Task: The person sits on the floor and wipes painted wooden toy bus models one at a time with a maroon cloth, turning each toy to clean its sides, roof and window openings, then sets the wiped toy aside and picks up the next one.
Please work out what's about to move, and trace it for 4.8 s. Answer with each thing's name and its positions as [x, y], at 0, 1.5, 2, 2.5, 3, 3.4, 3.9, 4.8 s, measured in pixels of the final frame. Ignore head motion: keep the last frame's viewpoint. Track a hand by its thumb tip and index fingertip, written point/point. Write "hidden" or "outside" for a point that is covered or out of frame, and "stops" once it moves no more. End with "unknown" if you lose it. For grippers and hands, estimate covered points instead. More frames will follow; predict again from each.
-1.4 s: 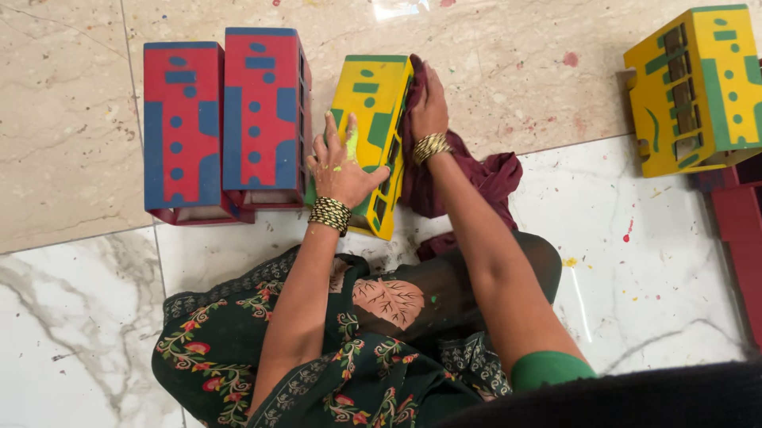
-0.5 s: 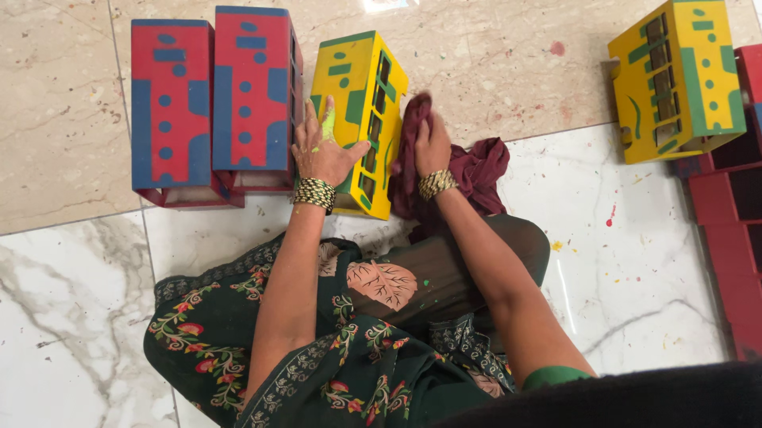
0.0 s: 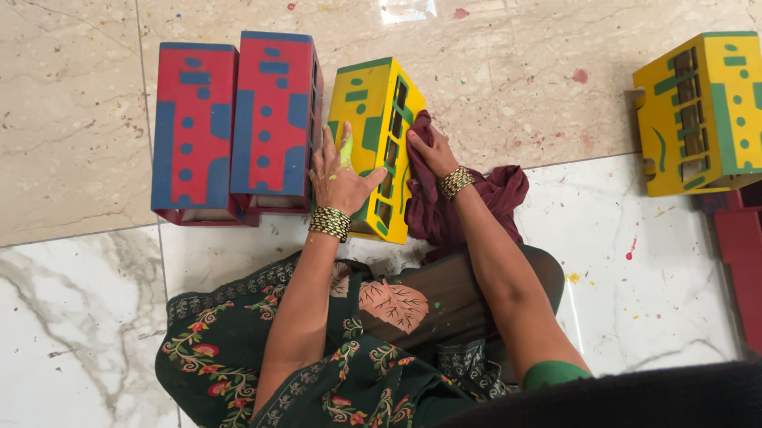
yellow and green wooden toy bus: [374, 146] [372, 143] [375, 141] [373, 132] [375, 138] [383, 137] [397, 144] [393, 145]
maroon cloth: [462, 193] [463, 208] [462, 209] [445, 203] [459, 180] [465, 193] [469, 193] [455, 160]
left hand: [383, 174]/[346, 122] [386, 168]/[346, 122] [389, 167]/[350, 119] [392, 152]/[350, 114] [404, 164]/[364, 115] [414, 163]/[373, 115] [414, 184]/[391, 125] [385, 172]/[367, 153]
right hand: [411, 130]/[410, 120] [452, 174]/[446, 173] [409, 222]/[424, 216] [389, 208]/[397, 167] [414, 68]/[429, 49] [426, 125]/[427, 120] [439, 136]/[446, 132] [404, 51]/[423, 30]

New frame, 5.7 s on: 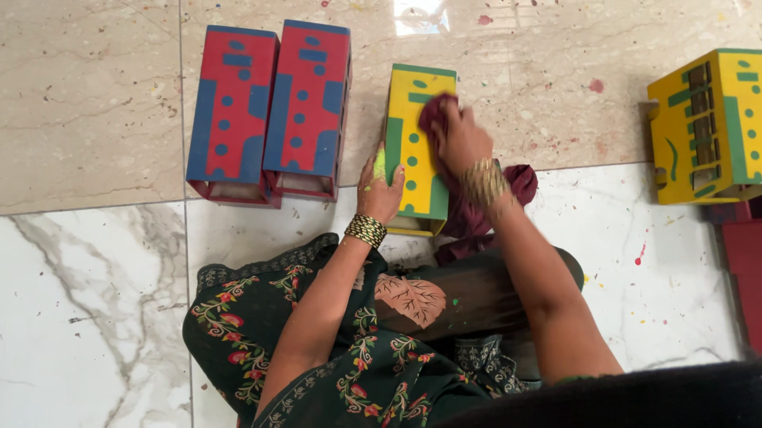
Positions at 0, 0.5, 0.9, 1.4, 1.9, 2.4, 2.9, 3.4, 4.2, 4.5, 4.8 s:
yellow and green wooden toy bus: [419, 146] [418, 145] [418, 141] [417, 146] [416, 137] [416, 142] [415, 140] [417, 136] [413, 131] [396, 127] [402, 127]
maroon cloth: [474, 184] [479, 185] [483, 196] [471, 168] [470, 194] [467, 168] [470, 172] [481, 200] [488, 204] [482, 201] [480, 205]
left hand: [402, 169]/[383, 141] [396, 163]/[383, 144] [392, 161]/[385, 144] [393, 161]/[383, 144] [369, 164]/[355, 143] [402, 161]/[380, 140] [408, 164]/[383, 139] [408, 162]/[384, 136] [403, 154]/[380, 134] [392, 151]/[365, 134] [379, 154]/[381, 141]
right hand: [433, 124]/[445, 103] [443, 106]/[458, 110] [435, 196]/[441, 173] [401, 76]/[400, 52] [397, 222]/[383, 189] [401, 103]/[414, 67] [443, 87]/[436, 93] [451, 180]/[446, 168] [426, 152]/[426, 126] [442, 163]/[452, 143] [432, 169]/[447, 148]

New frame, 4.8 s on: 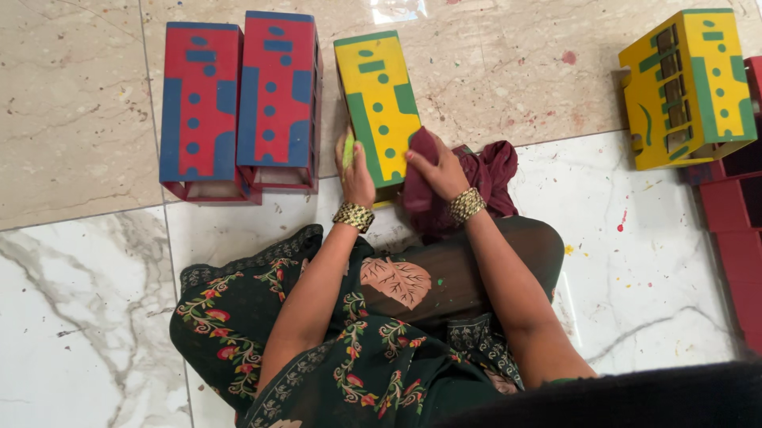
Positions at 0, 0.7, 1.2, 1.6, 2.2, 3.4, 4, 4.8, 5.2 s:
yellow and green wooden toy bus: [377, 114] [390, 105] [392, 126] [389, 128] [389, 131] [398, 133] [398, 135] [397, 130] [398, 123]
maroon cloth: [462, 185] [462, 178] [462, 175] [459, 170] [450, 151] [448, 156] [456, 158] [460, 173] [449, 181]
left hand: [358, 142]/[359, 131] [369, 174]/[364, 140] [382, 178]/[395, 154] [391, 189]/[397, 170] [391, 189]/[405, 161] [372, 165]/[355, 156] [368, 163]/[361, 162] [333, 158]/[355, 155] [314, 159]/[326, 141]
right hand: [410, 153]/[425, 131] [456, 126]/[474, 126] [474, 117]/[506, 106] [401, 165]/[401, 132] [396, 92]/[390, 66] [370, 88]/[372, 52] [382, 73]/[363, 60] [385, 106]/[364, 92] [353, 195]/[339, 178]

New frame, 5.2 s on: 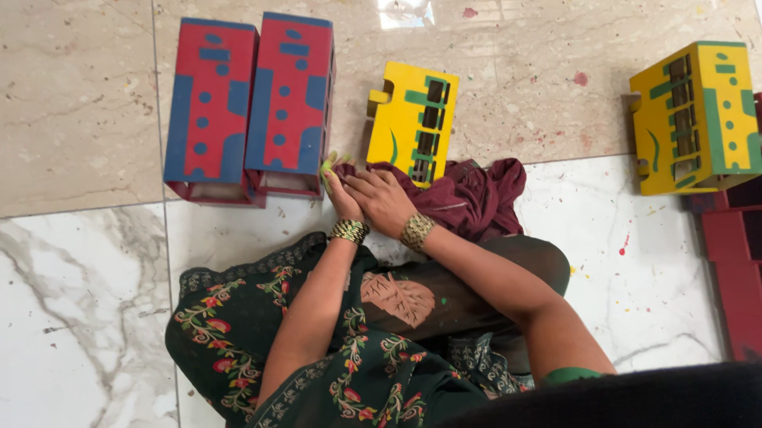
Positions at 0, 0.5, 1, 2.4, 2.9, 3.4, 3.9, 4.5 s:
maroon cloth: [458, 197] [462, 199] [473, 188] [474, 192] [471, 188] [479, 189] stops
left hand: [322, 166]/[334, 148] [328, 163]/[338, 148] [336, 161]/[346, 148] [394, 171]/[380, 133] stops
right hand: [360, 205]/[347, 187] [383, 204]/[371, 202] [396, 147]/[394, 140] [436, 195]/[424, 164] [414, 183]/[425, 168] [445, 140]/[451, 132] [407, 155]/[426, 142] [465, 113]/[468, 104]

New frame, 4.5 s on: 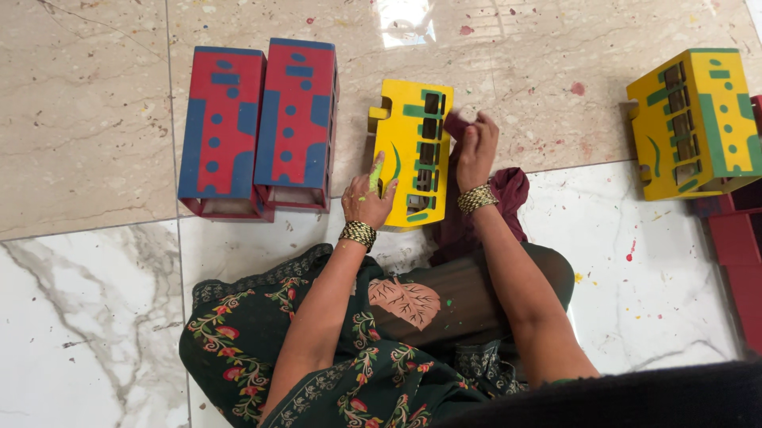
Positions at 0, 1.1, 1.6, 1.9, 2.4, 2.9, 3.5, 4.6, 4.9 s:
maroon cloth: [482, 197] [483, 202] [486, 197] [488, 199] [481, 195] [477, 188] [473, 195] [467, 194] [466, 193]
left hand: [395, 184]/[380, 149] [379, 176]/[373, 170] [378, 179]/[377, 181] [387, 178]/[385, 177] [404, 189]/[391, 179] [414, 210]/[408, 189] [420, 208]/[382, 151] [423, 206]/[388, 156] [423, 206]/[385, 158]
right hand: [463, 124]/[466, 116] [444, 151]/[433, 152] [453, 145]/[426, 152] [471, 146]/[436, 148] [506, 143]/[487, 145] [470, 111]/[481, 84] [422, 123]/[407, 107] [407, 90]/[406, 84] [420, 90]/[431, 102]

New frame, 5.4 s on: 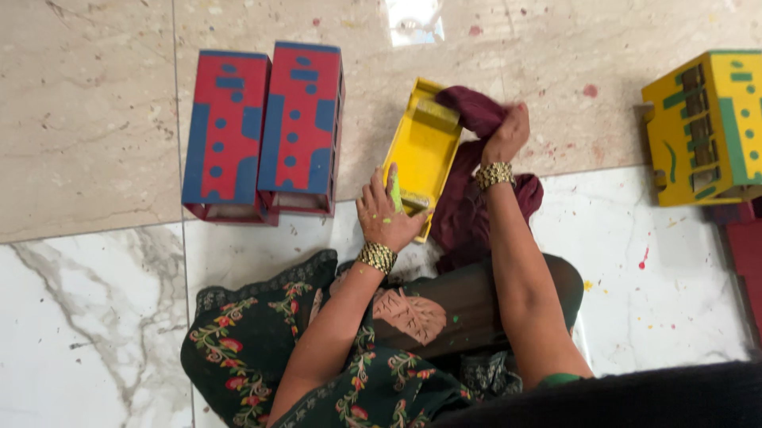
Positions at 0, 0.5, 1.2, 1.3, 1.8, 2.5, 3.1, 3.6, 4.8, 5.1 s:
maroon cloth: [479, 190] [482, 205] [485, 201] [476, 209] [482, 208] [481, 207] [483, 207] [470, 214] [485, 202] [486, 202]
left hand: [431, 210]/[390, 161] [432, 213]/[390, 160] [408, 208]/[366, 147] [399, 198]/[364, 162] [391, 196]/[378, 167] [358, 169]/[367, 165] [341, 165]/[379, 152] [347, 160]/[378, 153] [443, 237]/[419, 214] [437, 225]/[425, 220]
right hand: [516, 94]/[501, 99] [451, 140]/[459, 143] [515, 134]/[513, 120] [448, 170]/[437, 157] [439, 209]/[427, 194] [389, 173]/[395, 173] [396, 152]/[411, 161] [390, 237]/[377, 215] [538, 158]/[532, 147] [541, 152]/[537, 147]

